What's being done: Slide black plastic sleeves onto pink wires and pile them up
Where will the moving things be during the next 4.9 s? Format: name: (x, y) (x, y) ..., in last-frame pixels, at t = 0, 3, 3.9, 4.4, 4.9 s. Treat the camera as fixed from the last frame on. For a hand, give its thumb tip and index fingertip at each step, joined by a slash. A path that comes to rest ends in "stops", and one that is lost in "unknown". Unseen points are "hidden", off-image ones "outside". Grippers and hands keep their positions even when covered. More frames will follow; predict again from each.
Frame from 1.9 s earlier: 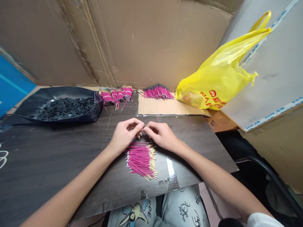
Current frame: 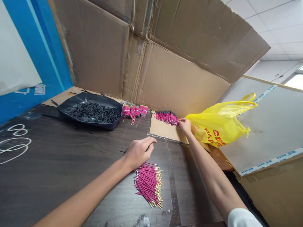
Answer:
handful of black plastic sleeves: hidden (108, 108) (149, 134) (149, 139) (149, 139)
right hand: (179, 121)/(178, 121) (106, 108)/(104, 108) (149, 138)/(147, 138) (159, 137)/(154, 132) (157, 150)/(153, 147)

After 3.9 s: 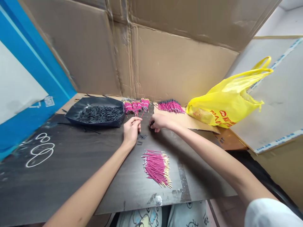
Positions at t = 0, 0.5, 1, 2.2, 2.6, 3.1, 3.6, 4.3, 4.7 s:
pair of black plastic sleeves: hidden hidden hidden hidden hidden (160, 136) (162, 133) (170, 130) (170, 132)
right hand: (153, 129)/(150, 129) (162, 126)/(156, 123) (160, 139)/(156, 137) (162, 138)/(158, 136) (161, 139)/(158, 137) (162, 138)/(162, 138) (164, 136)/(164, 135) (171, 132)/(170, 133) (171, 134)/(171, 135)

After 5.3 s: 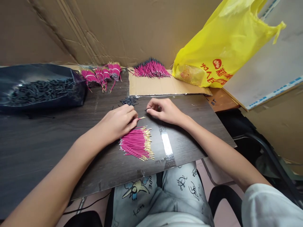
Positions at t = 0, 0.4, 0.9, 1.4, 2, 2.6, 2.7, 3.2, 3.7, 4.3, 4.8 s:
pair of black plastic sleeves: (146, 110) (144, 111) (145, 112) (143, 107) (141, 105) (141, 107) (141, 107) (140, 109) (140, 109) (139, 108) (140, 112)
pair of pink wires: (138, 119) (139, 118) (138, 116) (135, 111) (134, 109) (135, 110) (134, 111) (135, 112) (136, 112) (135, 110) (137, 113)
left hand: (137, 119)/(136, 121) (138, 119)/(135, 119) (135, 116)/(133, 118) (134, 114)/(131, 117) (136, 111)/(132, 117) (136, 111)/(133, 118) (136, 111)/(133, 119) (137, 112)/(133, 119) (137, 112)/(135, 119) (138, 110)/(135, 115) (141, 114)/(136, 120)
right hand: (149, 112)/(149, 112) (147, 113)/(147, 112) (148, 113)/(147, 113) (142, 109)/(144, 108) (141, 110)/(144, 107) (142, 109)/(144, 108) (142, 109)/(144, 109) (141, 111)/(142, 110) (140, 112)/(142, 110) (142, 108)/(141, 108) (143, 113)/(140, 111)

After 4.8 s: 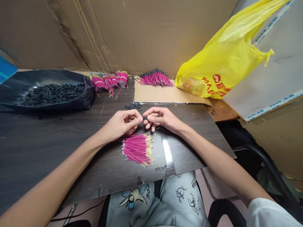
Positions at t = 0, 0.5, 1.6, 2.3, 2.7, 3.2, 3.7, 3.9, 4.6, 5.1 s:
pair of black plastic sleeves: (145, 119) (145, 118) (145, 118) (138, 107) (142, 100) (165, 75) hidden hidden hidden hidden
pair of pink wires: (142, 119) (142, 118) (141, 119) (137, 112) (141, 108) (169, 82) (165, 80) (164, 80) hidden hidden
left hand: (145, 120)/(140, 126) (145, 119)/(140, 124) (147, 122)/(141, 126) (139, 109)/(144, 110) (139, 110)/(144, 105) (135, 118)/(143, 121) (134, 118)/(139, 123) (134, 118)/(138, 123) (113, 106)/(120, 108) (117, 107)/(123, 109)
right hand: (147, 120)/(144, 117) (147, 120)/(145, 118) (147, 118)/(144, 119) (134, 121)/(137, 118) (139, 113)/(142, 114) (169, 80)/(170, 81) (164, 80)/(166, 80) (164, 80)/(165, 80) (137, 111)/(139, 112) (138, 111)/(139, 111)

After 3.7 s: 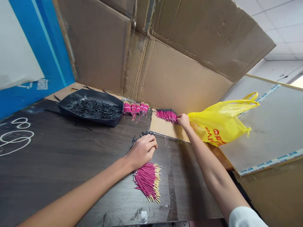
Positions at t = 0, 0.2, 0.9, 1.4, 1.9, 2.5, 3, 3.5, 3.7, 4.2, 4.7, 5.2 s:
pair of black plastic sleeves: hidden hidden hidden hidden hidden hidden (154, 137) (155, 137) (157, 138) (161, 143) (163, 157) (162, 156)
left hand: (153, 145)/(155, 151) (153, 145)/(155, 150) (139, 130)/(143, 133) (141, 132)/(144, 135) (143, 133)/(146, 136) (143, 133)/(147, 136) (154, 138)/(155, 138) (157, 138)/(155, 139) (159, 139)/(157, 139) (161, 145)/(160, 144) (157, 163)/(153, 163) (157, 163)/(153, 165)
right hand: (176, 118)/(177, 118) (176, 118)/(176, 119) (153, 139)/(154, 140) (153, 139)/(153, 139) (153, 140)/(150, 140) (151, 137)/(151, 137) (154, 140)/(153, 140) (155, 140)/(153, 139) (157, 141)/(155, 142) (162, 146)/(159, 146) (165, 160)/(163, 160) (164, 159)/(163, 160)

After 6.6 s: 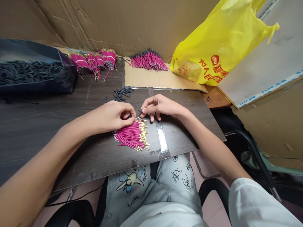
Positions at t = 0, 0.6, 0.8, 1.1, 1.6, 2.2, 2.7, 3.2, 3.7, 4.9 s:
pair of pink wires: (135, 119) (135, 117) (134, 114) (134, 110) stops
left hand: (135, 121)/(133, 122) (134, 120)/(131, 121) (133, 117)/(131, 118) (133, 112)/(130, 114) (131, 111)/(129, 114) (131, 110)/(128, 114) (132, 111)/(128, 115) stops

